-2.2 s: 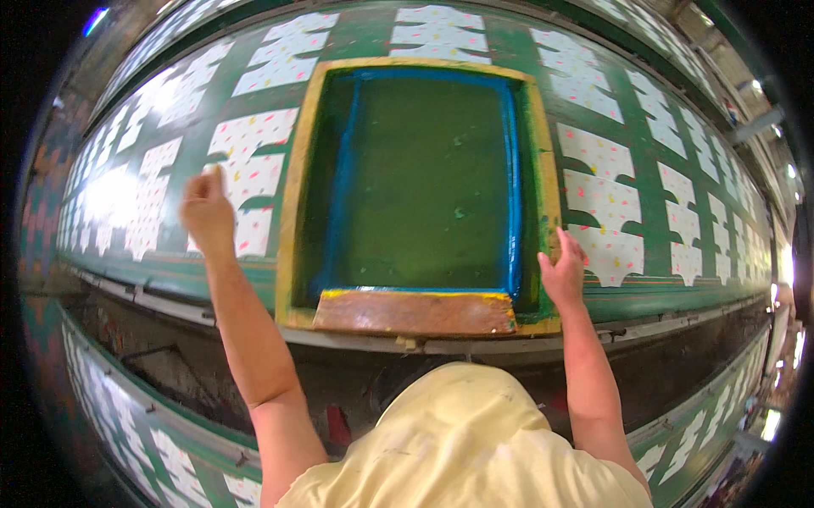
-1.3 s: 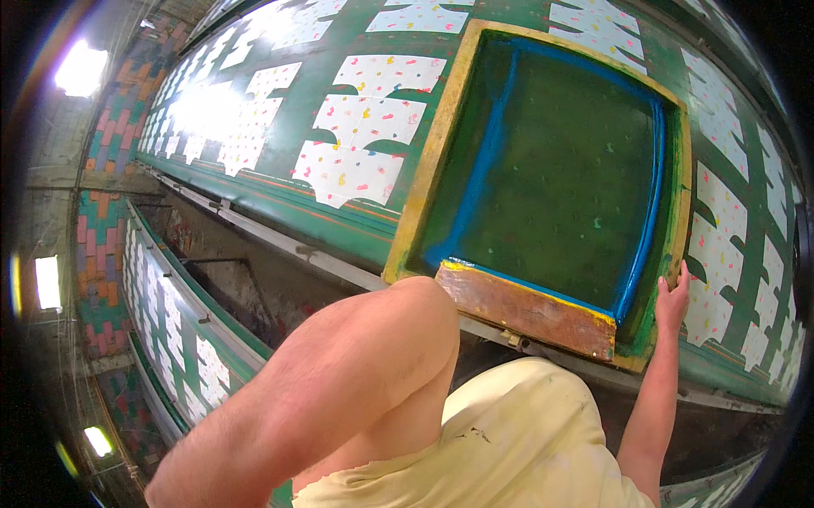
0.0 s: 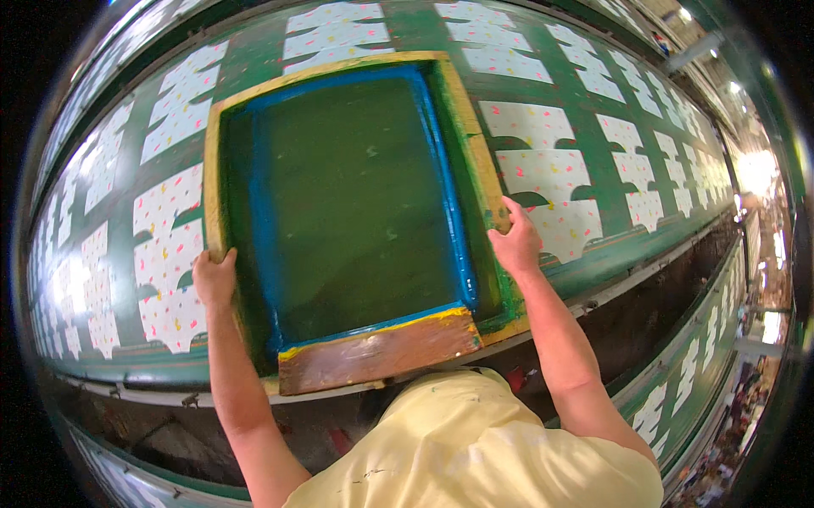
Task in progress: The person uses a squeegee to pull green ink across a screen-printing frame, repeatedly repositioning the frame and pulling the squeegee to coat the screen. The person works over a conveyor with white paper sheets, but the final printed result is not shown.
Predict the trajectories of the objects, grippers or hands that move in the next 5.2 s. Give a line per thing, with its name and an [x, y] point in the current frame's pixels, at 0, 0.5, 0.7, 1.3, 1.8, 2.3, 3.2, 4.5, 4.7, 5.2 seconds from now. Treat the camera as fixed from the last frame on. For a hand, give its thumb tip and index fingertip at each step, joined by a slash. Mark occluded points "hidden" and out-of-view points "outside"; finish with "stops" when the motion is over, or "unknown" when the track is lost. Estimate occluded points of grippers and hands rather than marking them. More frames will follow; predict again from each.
wooden screen-printing frame: [354, 210] [422, 170] [480, 171] [527, 183] [526, 186] [533, 187] [520, 193] [519, 184] stops
wooden squeegee: [379, 352] [447, 326] [507, 312] [557, 302] [560, 301] [561, 300] [554, 284] [525, 99] [522, 77] [529, 108]
left hand: [229, 249]/[214, 257] [262, 218]/[249, 227] [332, 204]/[315, 211] [417, 211]/[400, 217] [424, 211]/[407, 218] [423, 230]/[395, 212] [436, 227]/[399, 204] [440, 222]/[418, 211] stops
right hand: [491, 229]/[504, 196] [551, 204]/[562, 177] [585, 206]/[594, 183] [610, 211]/[617, 189] [612, 210]/[619, 188] [618, 213]/[624, 193] [568, 291]/[560, 281] [519, 100]/[506, 95] [517, 82]/[500, 74] [529, 110]/[512, 103]

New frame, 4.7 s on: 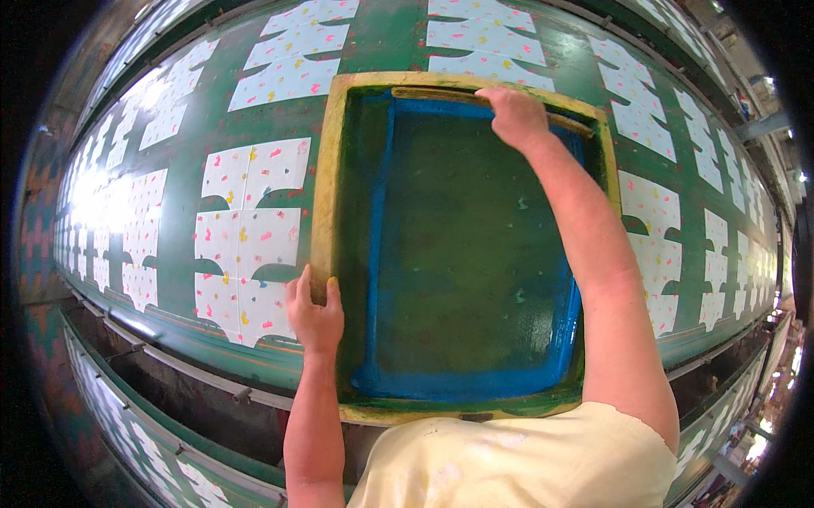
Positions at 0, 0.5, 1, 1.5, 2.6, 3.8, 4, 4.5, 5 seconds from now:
wooden screen-printing frame: [468, 241] [468, 241] [468, 241] [468, 241] [477, 249] [612, 256] [614, 256] [601, 256] [605, 256]
wooden squeegee: [496, 104] [492, 151] [489, 336] [476, 390] [474, 400] [628, 372] [630, 372] [597, 373] [644, 367]
left hand: [330, 282]/[309, 266] [330, 276]/[308, 262] [336, 264]/[308, 244] [333, 253]/[306, 256] [319, 271]/[299, 275] [541, 283]/[523, 280] [540, 282]/[523, 280] [539, 289]/[525, 280] [544, 285]/[517, 258]
right hand: [501, 109]/[480, 96] [500, 153]/[481, 139] [494, 341]/[472, 328] [453, 414]/[462, 386] [596, 328]/[619, 299] [682, 313]/[694, 293] [682, 313]/[696, 293] [677, 337]/[689, 320] [639, 378]/[636, 368]

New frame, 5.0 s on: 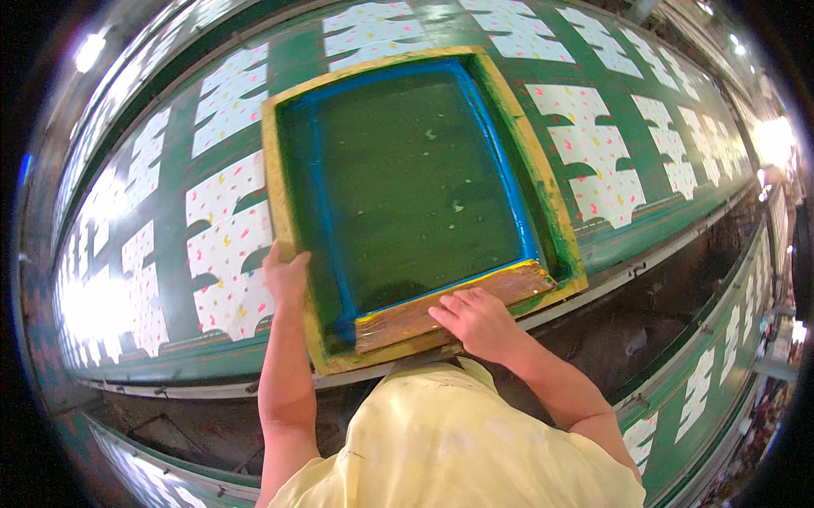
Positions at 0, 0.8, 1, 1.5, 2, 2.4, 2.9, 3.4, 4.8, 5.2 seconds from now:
wooden screen-printing frame: [410, 201] [415, 199] [416, 201] [412, 197] [412, 197] [412, 197] [412, 197] [412, 197] [414, 195] [455, 176]
wooden squeegee: [455, 306] [457, 315] [458, 315] [447, 285] [387, 110] [385, 77] [405, 144] [452, 290] [457, 321] [505, 300]
left hand: [305, 254]/[277, 242] [311, 257]/[286, 238] [310, 262]/[283, 243] [309, 267]/[283, 246] [309, 270]/[284, 250] [301, 264]/[283, 255] [297, 248]/[281, 246] [299, 239]/[276, 230] [290, 257]/[276, 264] [308, 231]/[295, 237]
right hand: [454, 322]/[437, 310] [460, 326]/[444, 311] [459, 331]/[444, 315] [445, 300]/[430, 283] [391, 108]/[374, 108] [387, 77]/[372, 73] [412, 143]/[397, 143] [455, 294]/[439, 288] [557, 220]/[561, 189] [588, 198]/[594, 169]

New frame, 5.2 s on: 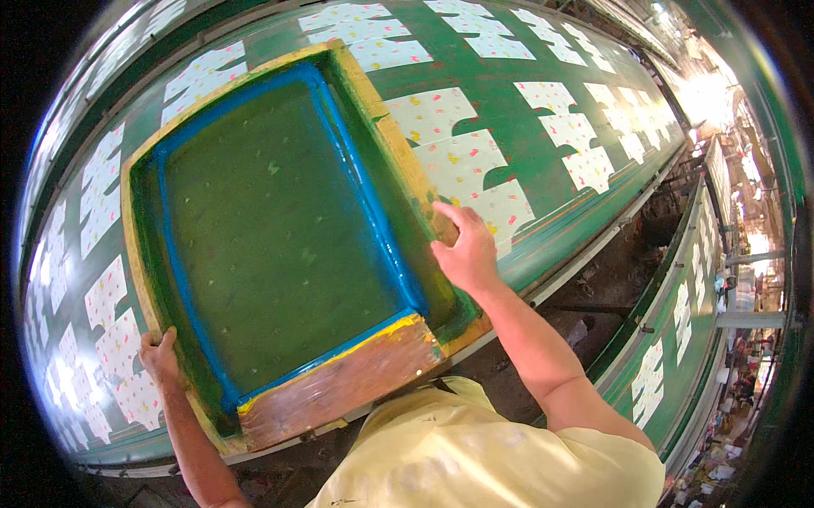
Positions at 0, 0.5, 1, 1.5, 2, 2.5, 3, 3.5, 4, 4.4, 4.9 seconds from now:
wooden screen-printing frame: [280, 248] [385, 200] [411, 192] [419, 193] [425, 196] [429, 190] stops
wooden squeegee: [343, 384] [476, 310] [505, 294] [509, 290] [518, 285] [509, 271] [505, 267] [431, 133] [394, 73] [411, 100] [483, 227]
left hand: [169, 330]/[162, 337] [283, 276]/[268, 282] [318, 267]/[301, 278] [322, 263]/[303, 272] [333, 273]/[312, 254] [343, 263]/[315, 238] [344, 260]/[316, 238] [338, 263]/[311, 260] [340, 271]/[317, 268] [336, 264]/[314, 262] [338, 250]/[309, 247]
right hand: [436, 242]/[439, 204] [534, 202]/[538, 174] [553, 196]/[554, 168] [553, 195]/[555, 169] [545, 295]/[533, 274] [513, 277]/[493, 270] [509, 270]/[490, 262] [430, 135]/[416, 132] [398, 72]/[379, 71] [416, 101]/[402, 101] [487, 230]/[470, 229]

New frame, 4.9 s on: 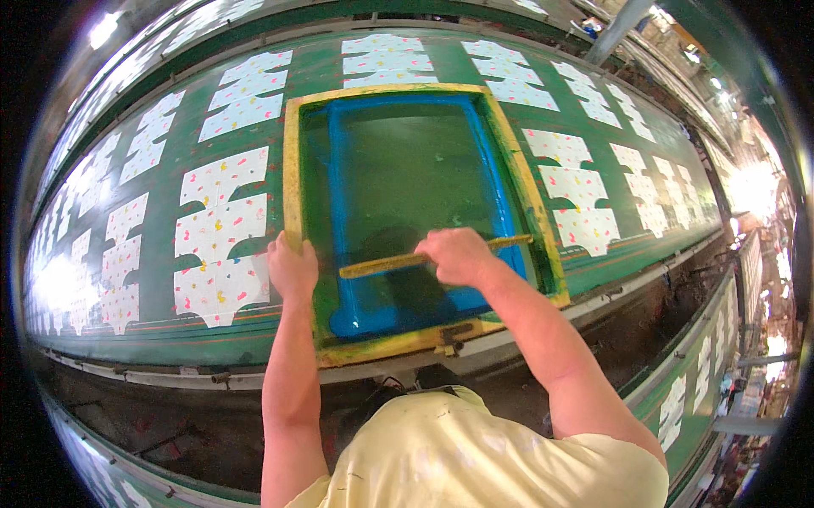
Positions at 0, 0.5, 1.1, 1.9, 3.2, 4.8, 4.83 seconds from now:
wooden screen-printing frame: [415, 213] [415, 213] [404, 209] [425, 206] [543, 199] [553, 209] [553, 209]
wooden squeegee: [438, 257] [443, 316] [436, 323] [459, 320] [596, 283] [605, 278] [606, 278]
left hand: [304, 243]/[283, 233] [299, 239]/[274, 226] [286, 241]/[267, 259] [294, 252]/[280, 254] [487, 230]/[472, 231] [501, 232]/[481, 213] [501, 232]/[482, 213]
right hand: [440, 261]/[425, 256] [428, 346]/[427, 314] [526, 250]/[539, 219] [548, 231]/[551, 207] [626, 229]/[628, 211] [611, 282]/[600, 273] [611, 281]/[601, 273]

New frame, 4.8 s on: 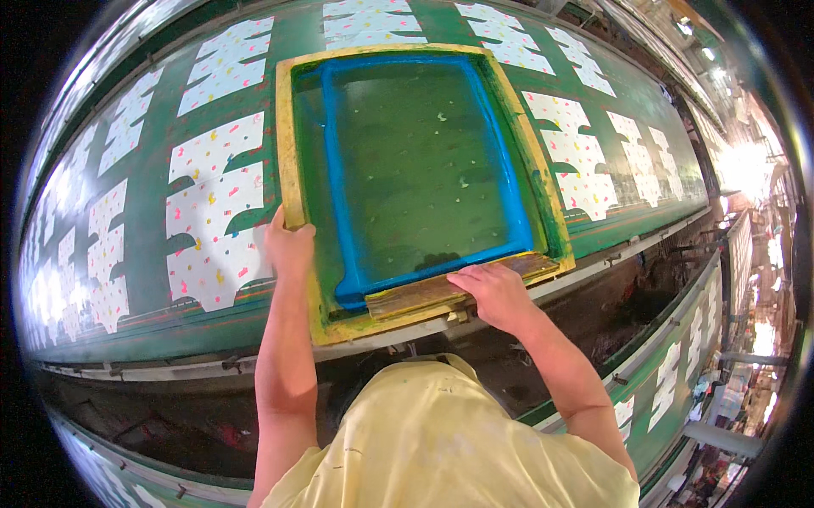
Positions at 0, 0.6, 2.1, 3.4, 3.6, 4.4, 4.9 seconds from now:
wooden screen-printing frame: [416, 183] [411, 171] [411, 171] [413, 165] [412, 168] [478, 154] [541, 156]
wooden squeegee: [463, 284] [431, 166] [435, 166] [444, 282] [447, 287] [524, 259] [587, 246]
left hand: [307, 227]/[289, 206] [305, 237]/[287, 209] [298, 212]/[279, 208] [286, 213]/[259, 230] [288, 221]/[264, 230] [354, 202]/[339, 200] [479, 193]/[467, 190]
right hand: [473, 290]/[454, 277] [441, 171]/[422, 162] [443, 170]/[428, 167] [536, 212]/[546, 187] [530, 206]/[543, 174] [586, 183]/[590, 161] [620, 190]/[623, 173]

